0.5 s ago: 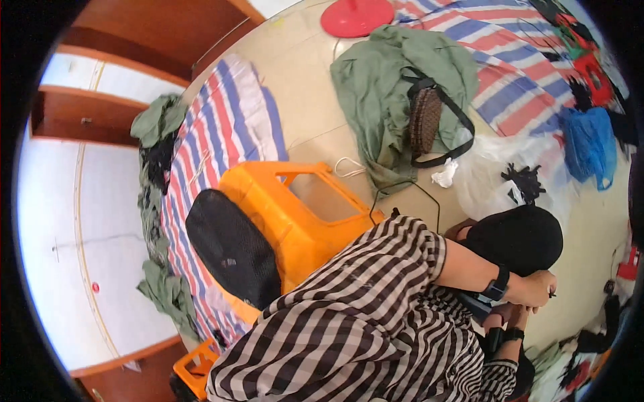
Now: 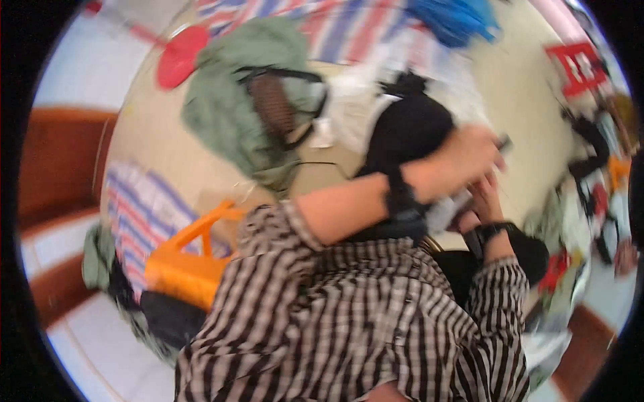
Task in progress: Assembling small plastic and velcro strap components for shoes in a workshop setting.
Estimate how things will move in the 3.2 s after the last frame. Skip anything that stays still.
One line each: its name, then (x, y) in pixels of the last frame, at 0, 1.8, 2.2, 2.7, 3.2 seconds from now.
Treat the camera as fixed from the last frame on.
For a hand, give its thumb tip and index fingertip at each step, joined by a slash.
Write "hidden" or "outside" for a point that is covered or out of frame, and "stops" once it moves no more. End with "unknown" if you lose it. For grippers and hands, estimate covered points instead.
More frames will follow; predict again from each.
brown patterned shoulder bag: (272, 104) (272, 104) (272, 104) (282, 107) (309, 89)
clear plastic bag of black parts: (445, 209) (445, 180) (472, 178) stops
left hand: (494, 161)/(499, 165) (503, 121)/(505, 119) (286, 61)/(287, 65) (284, 117)/(276, 124) (295, 91)/(286, 88)
right hand: (477, 168)/(473, 157) (469, 178)/(465, 175) (501, 172)/(495, 166) (506, 195)/(501, 191) (514, 201)/(508, 196)

